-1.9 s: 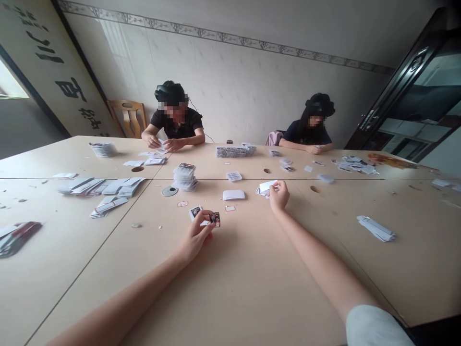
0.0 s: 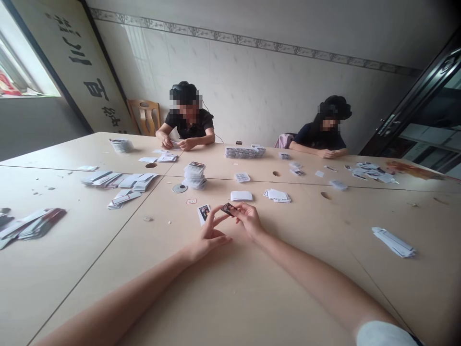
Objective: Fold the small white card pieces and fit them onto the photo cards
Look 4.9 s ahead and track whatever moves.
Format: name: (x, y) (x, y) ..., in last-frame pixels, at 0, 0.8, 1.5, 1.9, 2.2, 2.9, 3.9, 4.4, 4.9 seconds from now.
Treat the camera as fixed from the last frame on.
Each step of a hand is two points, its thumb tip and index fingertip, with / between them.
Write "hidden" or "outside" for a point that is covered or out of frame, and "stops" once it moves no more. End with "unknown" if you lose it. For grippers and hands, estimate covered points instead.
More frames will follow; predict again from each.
small dark photo sticker: (229, 209) (230, 208) (232, 207) (233, 206) (233, 205) (258, 179) (248, 163) (246, 165) (245, 166)
right hand: (230, 208)/(231, 210) (235, 210)/(235, 213) (239, 210)/(238, 211) (238, 207)/(237, 208) (237, 206)/(237, 206) (250, 196)/(261, 181) (248, 180)/(253, 165) (249, 185)/(250, 166) (249, 187)/(248, 167)

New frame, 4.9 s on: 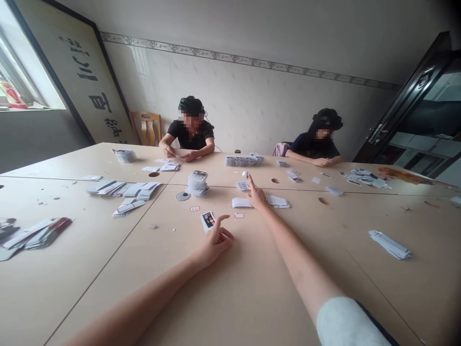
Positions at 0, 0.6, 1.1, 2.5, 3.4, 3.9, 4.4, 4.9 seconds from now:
small dark photo sticker: (246, 174) (247, 177) (265, 175) (255, 177) (256, 174) stops
left hand: (231, 240)/(230, 219) (230, 242)/(230, 219) (230, 241)/(230, 219) (232, 242)/(232, 221) (206, 188)/(201, 174) (200, 184)/(192, 174) (201, 186)/(196, 174) (205, 194)/(193, 174)
right hand: (250, 194)/(249, 175) (253, 193)/(250, 177) (259, 186)/(265, 176) (260, 186)/(258, 176) stops

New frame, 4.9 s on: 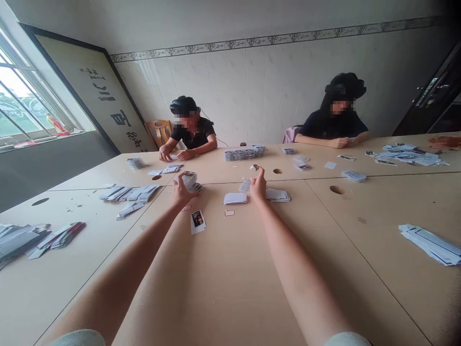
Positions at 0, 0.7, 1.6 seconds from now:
stack of clear plastic card cases: (189, 180) (193, 178) (201, 172)
left hand: (200, 193)/(186, 175) (202, 193)/(190, 174) (206, 184)/(200, 168)

